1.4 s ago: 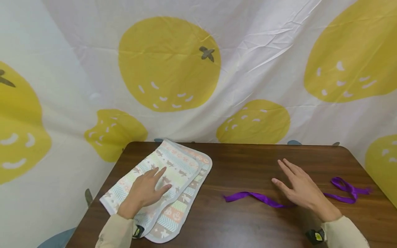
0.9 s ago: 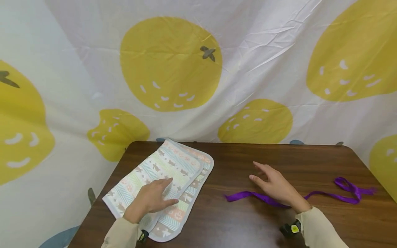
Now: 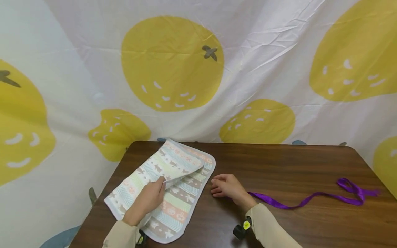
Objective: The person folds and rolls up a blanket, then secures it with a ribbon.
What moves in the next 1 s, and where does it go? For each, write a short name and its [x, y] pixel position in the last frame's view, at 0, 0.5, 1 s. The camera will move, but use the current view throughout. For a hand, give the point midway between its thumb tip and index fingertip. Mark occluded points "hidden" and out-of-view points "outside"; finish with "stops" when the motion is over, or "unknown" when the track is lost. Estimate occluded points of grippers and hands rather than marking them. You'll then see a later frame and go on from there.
left hand: [169, 181] [162, 174] [155, 167]

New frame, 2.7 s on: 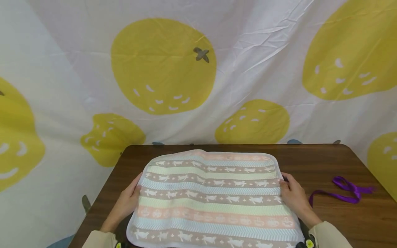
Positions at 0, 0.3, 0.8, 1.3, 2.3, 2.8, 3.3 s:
purple ribbon: [316, 193] [290, 189] [303, 188] [276, 197] stops
left hand: [147, 175] [146, 177] [147, 183] [161, 190] unknown
right hand: [278, 173] [279, 174] [284, 173] [259, 188] [256, 194] [256, 194] [264, 176]

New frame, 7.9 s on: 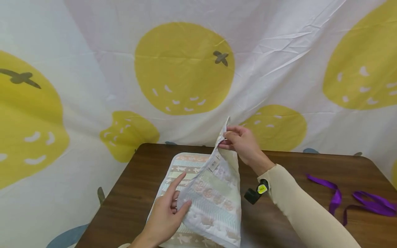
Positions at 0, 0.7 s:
pastel striped blanket: [206, 196] [194, 198]
left hand: [192, 183] [167, 189]
right hand: [224, 132] [201, 138]

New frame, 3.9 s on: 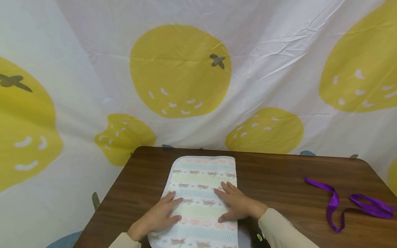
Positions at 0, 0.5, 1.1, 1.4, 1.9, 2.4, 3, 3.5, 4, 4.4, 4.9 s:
pastel striped blanket: [199, 202] [216, 202] [237, 203] [241, 203] [241, 203] [241, 203] [241, 203] [241, 203] [241, 203] [241, 202] [240, 199]
left hand: [185, 203] [201, 205] unknown

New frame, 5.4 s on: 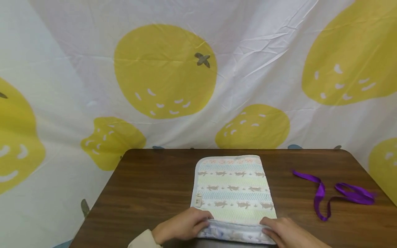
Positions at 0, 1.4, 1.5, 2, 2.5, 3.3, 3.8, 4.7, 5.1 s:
left hand: [213, 218] [212, 217] [211, 219] [211, 223] [215, 226] [212, 221] [213, 218] [212, 217] [211, 211]
right hand: [261, 224] [257, 216] [258, 217] [258, 227] [259, 231] [260, 229] [262, 225] [260, 220] [259, 217]

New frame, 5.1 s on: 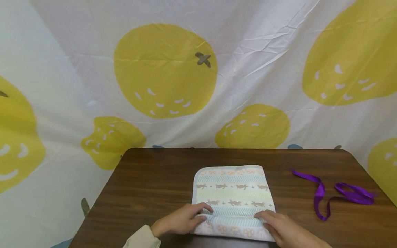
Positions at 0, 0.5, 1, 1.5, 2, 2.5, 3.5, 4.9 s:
left hand: [211, 210] [210, 207] [210, 207] [215, 217] [213, 219] [213, 213] [211, 201] [217, 215]
right hand: [259, 216] [257, 212] [258, 212] [253, 223] [257, 222] [257, 216] [257, 206] [257, 216]

